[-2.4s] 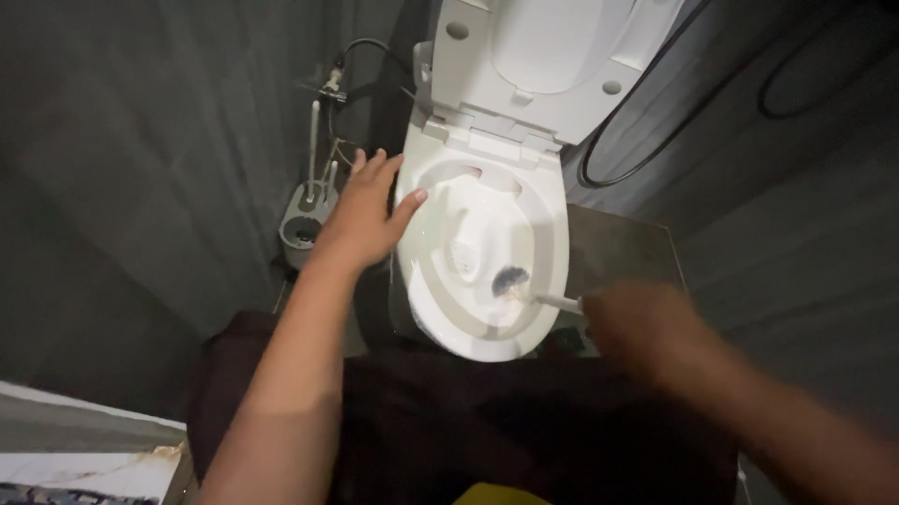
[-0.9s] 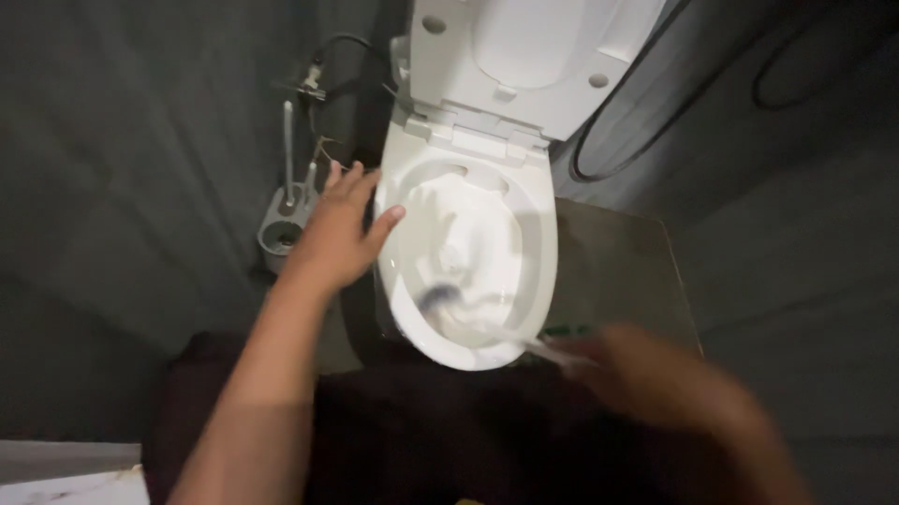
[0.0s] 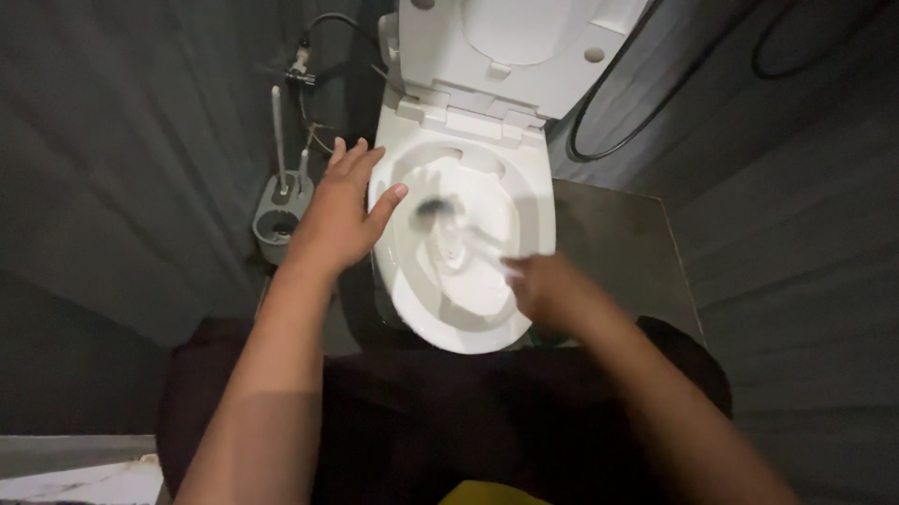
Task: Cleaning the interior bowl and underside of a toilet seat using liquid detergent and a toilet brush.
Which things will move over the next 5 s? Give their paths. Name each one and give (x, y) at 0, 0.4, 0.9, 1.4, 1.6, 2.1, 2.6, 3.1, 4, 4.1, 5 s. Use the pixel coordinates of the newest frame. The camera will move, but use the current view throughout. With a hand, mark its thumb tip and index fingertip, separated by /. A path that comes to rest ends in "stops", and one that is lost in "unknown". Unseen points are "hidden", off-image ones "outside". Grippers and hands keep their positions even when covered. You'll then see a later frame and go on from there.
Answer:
long white toilet brush with dark bristles: (480, 244) (479, 226) (479, 235) (483, 183) (527, 177) (511, 209) (525, 224) (560, 235) (538, 292) (564, 294) (534, 309)
left hand: (404, 190)/(379, 149) (397, 185)/(370, 144) (398, 180)/(370, 139) (394, 177)/(368, 135) (394, 177)/(366, 134) (395, 176)/(365, 135) (393, 177)/(364, 136) (396, 182)/(369, 141) (394, 189)/(367, 151) stops
right hand: (510, 278)/(502, 262) (502, 264)/(497, 251) (506, 242)/(509, 245) (525, 174)/(526, 177) (566, 157)/(568, 154) (544, 200)/(539, 197) (568, 212)/(571, 218) (627, 235)/(603, 232) (598, 284)/(589, 280) (632, 289)/(621, 287) (590, 333)/(583, 321)

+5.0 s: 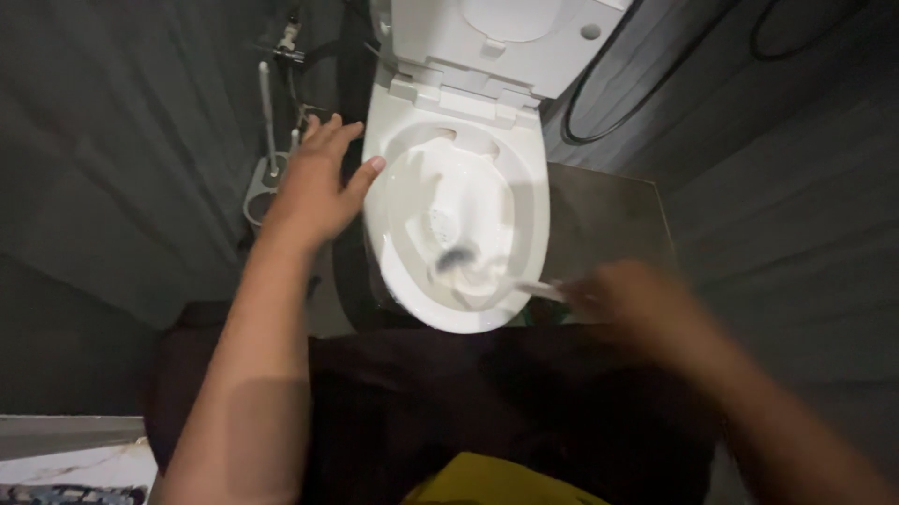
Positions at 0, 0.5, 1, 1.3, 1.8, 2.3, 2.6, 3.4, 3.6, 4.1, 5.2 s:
long white toilet brush with dark bristles: (523, 286) (495, 268) (500, 282) (460, 243) (471, 205) (479, 192) (535, 285) (453, 181) (434, 193) (566, 185) (518, 269)
left hand: (382, 165)/(357, 125) (382, 168)/(358, 130) (383, 171)/(358, 132) (386, 169)/(358, 130) (385, 168)/(357, 126) (380, 166)/(354, 121) (381, 165)/(353, 121) (390, 166)/(363, 120) (389, 164)/(360, 106) (390, 167)/(356, 108) (368, 165)/(328, 110)
right hand: (577, 309)/(570, 298) (534, 299)/(528, 289) (534, 320)/(524, 303) (498, 283)/(491, 267) (496, 253)/(494, 239) (507, 229)/(506, 219) (594, 288)/(590, 290) (478, 208)/(504, 223) (471, 210)/(483, 212) (625, 199)/(629, 198) (584, 274)/(571, 270)

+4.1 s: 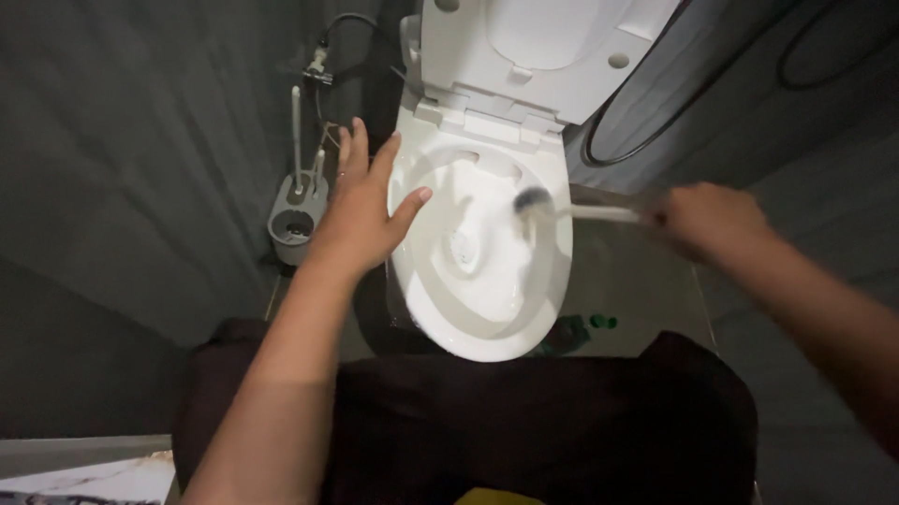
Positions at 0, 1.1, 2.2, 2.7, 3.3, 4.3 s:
long white toilet brush with dark bristles: (597, 212) (550, 296) (498, 215) (521, 250) (493, 237) (504, 231)
left hand: (428, 195)/(396, 137) (407, 194)/(369, 139) (386, 194)/(346, 139) (384, 187)/(342, 131) (406, 185)/(368, 129) (405, 189)/(367, 131)
right hand: (660, 228)/(662, 226) (619, 305)/(604, 299) (528, 260)/(524, 246) (557, 261)/(556, 257) (518, 244)/(516, 238) (534, 235)/(528, 231)

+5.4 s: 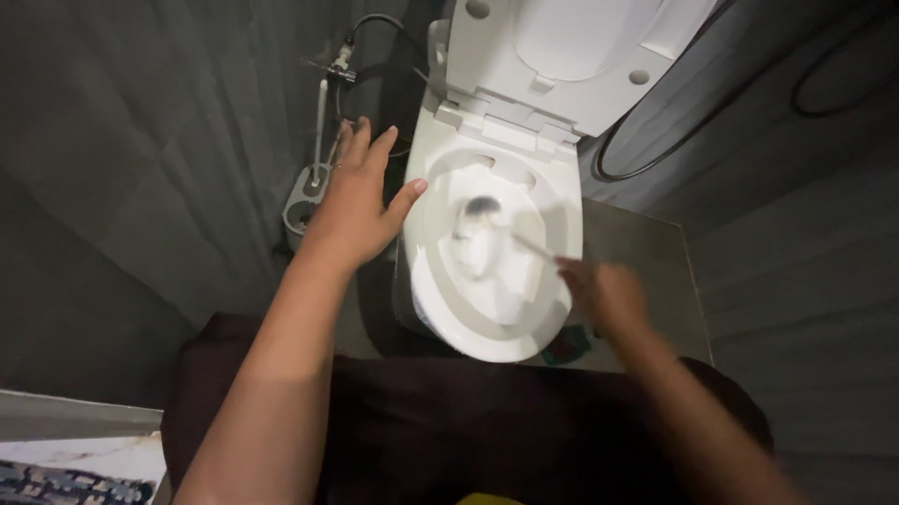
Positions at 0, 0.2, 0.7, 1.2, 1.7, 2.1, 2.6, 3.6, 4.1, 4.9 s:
long white toilet brush with dark bristles: (531, 245) (556, 220) (532, 256) (538, 244) (531, 274) (526, 243) (536, 232) (530, 230) (560, 194) (559, 216)
right hand: (561, 279)/(560, 265) (580, 257)/(578, 240) (564, 295)/(565, 281) (567, 292)/(569, 277) (556, 310)/(560, 298) (554, 291)/(555, 276) (573, 278)/(568, 256) (597, 240)/(570, 225) (616, 210)/(597, 194) (606, 224)/(594, 224)

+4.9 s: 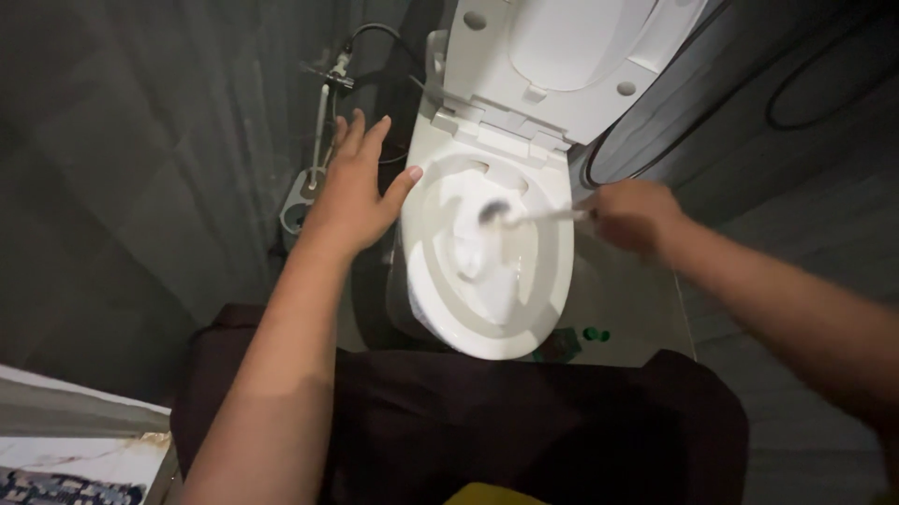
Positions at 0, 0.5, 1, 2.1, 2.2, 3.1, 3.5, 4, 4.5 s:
long white toilet brush with dark bristles: (551, 216) (516, 230) (521, 209) (497, 252) (485, 254) (503, 256) (499, 253) (516, 246) (544, 269)
left hand: (419, 171)/(381, 115) (418, 173)/(380, 117) (420, 174)/(383, 118) (418, 180)/(386, 124) (425, 188)/(398, 130) (382, 169)/(349, 113) (339, 156)/(301, 105) (326, 150)/(286, 101) (330, 154)/(289, 105)
right hand: (596, 224)/(584, 223) (553, 241)/(553, 239) (552, 202)/(558, 205) (531, 257)/(534, 256) (509, 267)/(517, 265) (532, 271)/(532, 263) (529, 269)/(535, 269) (547, 256)/(546, 268) (604, 297)/(580, 279)

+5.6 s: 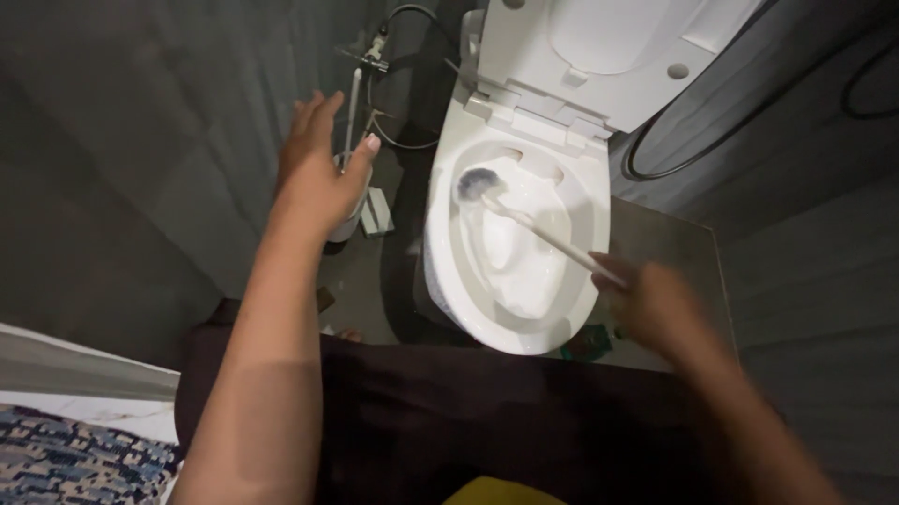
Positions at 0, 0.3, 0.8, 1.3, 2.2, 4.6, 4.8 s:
long white toilet brush with dark bristles: (551, 240) (565, 214) (398, 203) (375, 143) (359, 86) stops
small white crevice brush: (369, 151) (369, 151) (369, 151) (369, 151) hidden (511, 187) (526, 184)
left hand: (371, 142)/(334, 93) (371, 135)/(332, 84) (359, 123)/(316, 71) (357, 115)/(315, 65) (381, 112)/(344, 69) (467, 146)/(449, 100) (468, 145)/(448, 99)
right hand: (605, 287)/(599, 263) (637, 264)/(638, 252) (458, 208)/(453, 214) (424, 140)/(426, 135) (382, 113)/(384, 123) (478, 212)/(492, 211) (511, 223)/(525, 211)

